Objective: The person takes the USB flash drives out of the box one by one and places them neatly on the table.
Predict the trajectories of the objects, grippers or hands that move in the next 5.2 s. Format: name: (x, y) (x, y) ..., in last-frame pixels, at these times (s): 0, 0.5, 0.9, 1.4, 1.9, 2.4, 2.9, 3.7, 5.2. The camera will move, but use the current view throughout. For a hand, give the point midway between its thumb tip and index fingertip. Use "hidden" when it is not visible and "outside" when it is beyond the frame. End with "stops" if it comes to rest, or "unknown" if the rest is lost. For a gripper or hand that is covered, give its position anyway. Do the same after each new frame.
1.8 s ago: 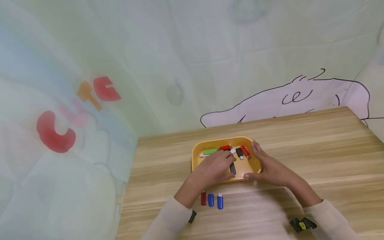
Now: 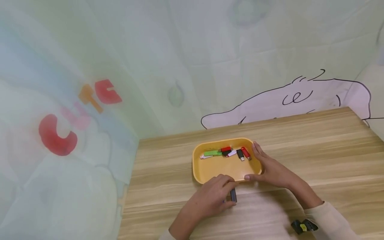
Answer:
dark gray USB drive: (233, 195) (232, 201) (230, 203) stops
left hand: (229, 193) (228, 199) (226, 201) (225, 203) (225, 203) (225, 203) (225, 202) (224, 191) (206, 158)

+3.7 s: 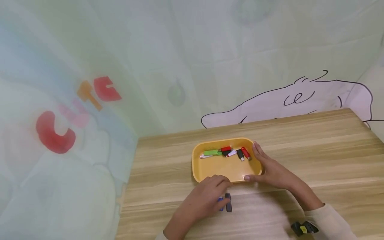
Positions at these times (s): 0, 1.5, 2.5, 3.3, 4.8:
left hand: (224, 191) (206, 158) (205, 152) (203, 153) (206, 155)

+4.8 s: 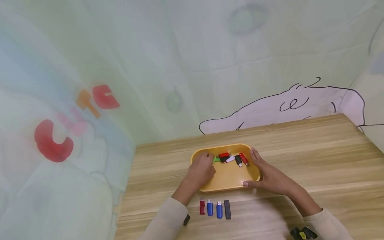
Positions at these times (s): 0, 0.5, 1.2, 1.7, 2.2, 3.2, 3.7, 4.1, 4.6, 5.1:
light green USB drive: (215, 159) (216, 161) (222, 167) (229, 172) (234, 179) (243, 195) (246, 203) (246, 205) (246, 204) hidden
left hand: (205, 161) (209, 162) (216, 165) (222, 169) (229, 175) (239, 193) (242, 199) (242, 204) stops

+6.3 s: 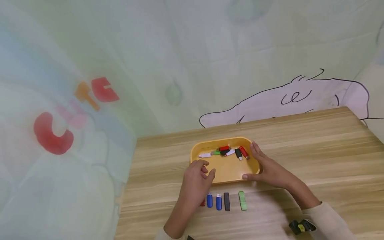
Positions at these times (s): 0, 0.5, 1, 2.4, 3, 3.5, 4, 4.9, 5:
white USB drive: (205, 155) (205, 155) (205, 155) hidden hidden hidden (220, 168) (231, 183) (232, 185)
left hand: (205, 167) (198, 159) (197, 154) (201, 159) (202, 161) (205, 164) (213, 166) (224, 179) (226, 182)

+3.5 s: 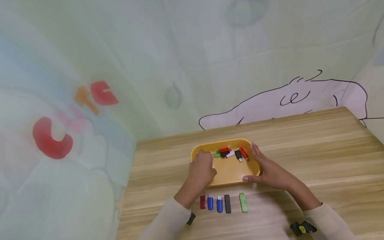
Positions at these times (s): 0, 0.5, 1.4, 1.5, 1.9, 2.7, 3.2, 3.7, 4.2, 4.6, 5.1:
white USB drive: hidden (220, 170) (231, 184) (233, 187) (237, 196) (238, 204) (237, 203) stops
left hand: (205, 166) (213, 167) (224, 181) (226, 184) (231, 195) (232, 201) (231, 200) (231, 200) (230, 192) (211, 169) (200, 166)

